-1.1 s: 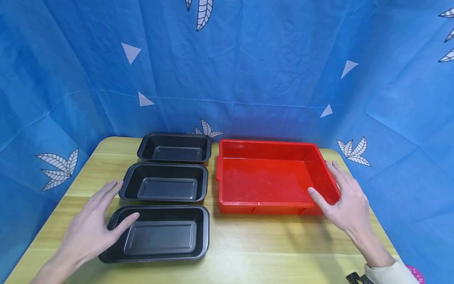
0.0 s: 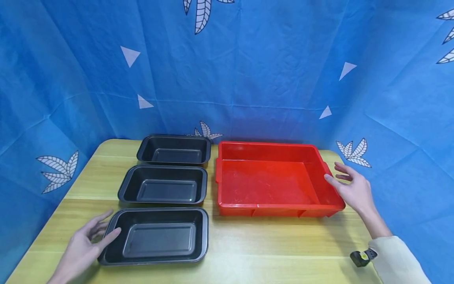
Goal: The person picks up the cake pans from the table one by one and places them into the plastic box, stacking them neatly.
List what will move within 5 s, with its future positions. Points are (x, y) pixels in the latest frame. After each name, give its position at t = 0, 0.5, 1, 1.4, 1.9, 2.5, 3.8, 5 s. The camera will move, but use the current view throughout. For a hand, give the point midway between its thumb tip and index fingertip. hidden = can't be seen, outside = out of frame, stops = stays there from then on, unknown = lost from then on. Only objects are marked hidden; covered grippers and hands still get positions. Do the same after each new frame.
dark metal loaf pan: (156, 236) (156, 236) (156, 237) (155, 237) (160, 238) (170, 230) (224, 187) (267, 165)
left hand: (120, 216) (120, 221) (120, 224) (119, 225) (123, 225) (129, 218) (183, 174) (229, 155)

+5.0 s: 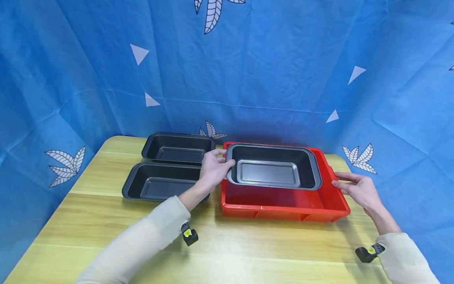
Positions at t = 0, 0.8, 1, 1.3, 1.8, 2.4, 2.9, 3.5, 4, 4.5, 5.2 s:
dark metal loaf pan: (272, 167) (282, 171) (283, 173) (286, 175) (285, 178) stops
left hand: (234, 156) (248, 161) (250, 162) (253, 165) (254, 169) (252, 172) (247, 170) (229, 166) (199, 161) (164, 155) (125, 158)

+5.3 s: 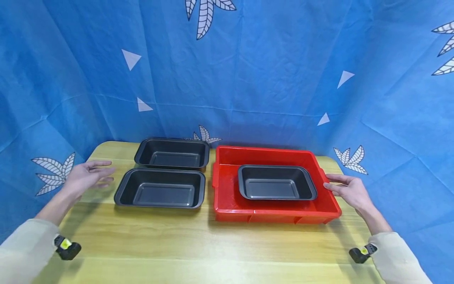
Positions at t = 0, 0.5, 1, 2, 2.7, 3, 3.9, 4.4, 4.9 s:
dark metal loaf pan: (161, 188) (161, 188) (161, 188) (161, 189) (157, 192) (156, 192) (159, 179) (171, 169) (194, 164)
left hand: (117, 165) (128, 171) (133, 174) (132, 179) (123, 182) (122, 183) (122, 171) (135, 161) (157, 156)

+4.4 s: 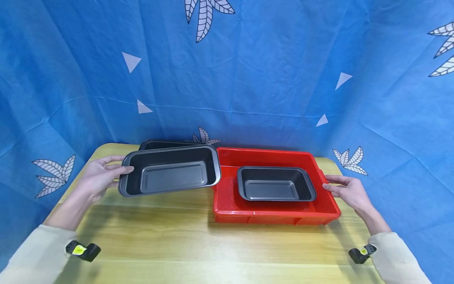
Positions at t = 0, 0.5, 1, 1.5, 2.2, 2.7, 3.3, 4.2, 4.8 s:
dark metal loaf pan: (171, 170) (193, 165) (215, 164) (232, 167) (251, 169) (262, 175) (275, 176) (279, 180) (278, 182)
left hand: (134, 162) (156, 157) (178, 154) (195, 157) (215, 158) (227, 164) (239, 164) (246, 167) (247, 170)

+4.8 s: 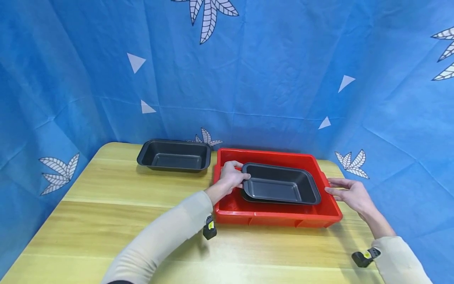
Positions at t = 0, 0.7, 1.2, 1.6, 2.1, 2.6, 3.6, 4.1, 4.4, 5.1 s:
left hand: (248, 171) (246, 169) (235, 157) (215, 147) (185, 142) (160, 139) (139, 150) (147, 151) (148, 152) (146, 155)

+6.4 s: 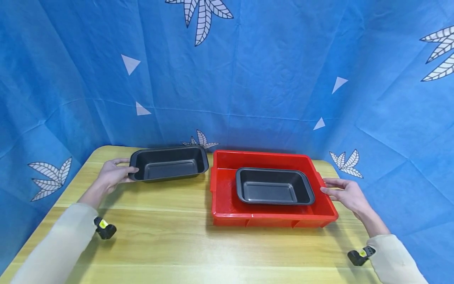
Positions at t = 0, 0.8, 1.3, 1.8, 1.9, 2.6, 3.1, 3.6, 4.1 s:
dark metal loaf pan: (170, 163) (170, 159) (182, 159) (199, 156) (203, 156) (233, 165) (249, 169) (261, 173) (269, 176)
left hand: (138, 164) (136, 159) (146, 158) (162, 155) (165, 156) (195, 161) (210, 164) (224, 167) (233, 170)

